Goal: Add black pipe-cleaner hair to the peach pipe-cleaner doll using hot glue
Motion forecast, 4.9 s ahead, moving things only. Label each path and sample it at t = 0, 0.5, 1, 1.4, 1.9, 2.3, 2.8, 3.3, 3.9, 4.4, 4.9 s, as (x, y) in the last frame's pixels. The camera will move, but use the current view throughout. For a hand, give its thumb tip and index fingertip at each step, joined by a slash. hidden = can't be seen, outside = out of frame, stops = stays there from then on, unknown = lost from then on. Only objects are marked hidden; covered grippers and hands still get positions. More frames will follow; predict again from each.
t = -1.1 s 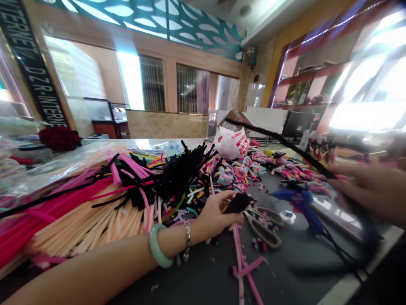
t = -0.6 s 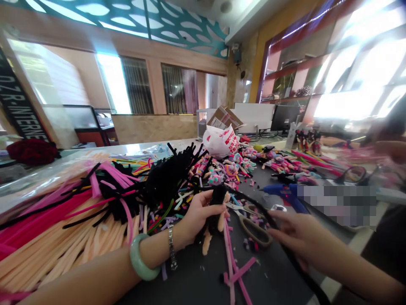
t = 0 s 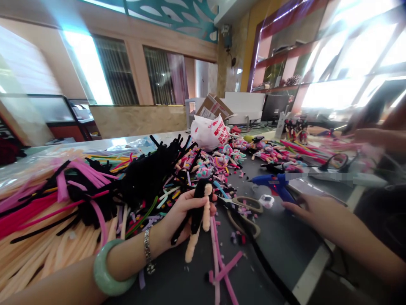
peach pipe-cleaner doll with black hair: (197, 216) (201, 221) (204, 226) (206, 230) (207, 231) (207, 231) (207, 231) (207, 231) (206, 231) stops
blue hot glue gun: (277, 184) (278, 184) (295, 188) (277, 206) (273, 206) (271, 207) (269, 208) (271, 207) (274, 201) (274, 200) (278, 203)
left hand: (210, 199)/(214, 196) (215, 207)/(220, 204) (219, 209)/(225, 207) (220, 214)/(225, 209) (220, 216)/(221, 205) (220, 214)/(220, 204) (221, 213)/(219, 209) (220, 213)/(219, 208) (216, 213)/(219, 209) (215, 213)/(220, 213) (214, 212)/(219, 217)
right hand: (282, 201)/(297, 212) (275, 195)/(281, 197) (279, 206)/(276, 200) (265, 227)/(258, 219) (263, 228)/(257, 222) (263, 229)/(257, 224) (262, 230)/(258, 228) (265, 231)/(261, 228) (270, 222)/(263, 221) (272, 222)/(263, 220) (269, 229)/(263, 220)

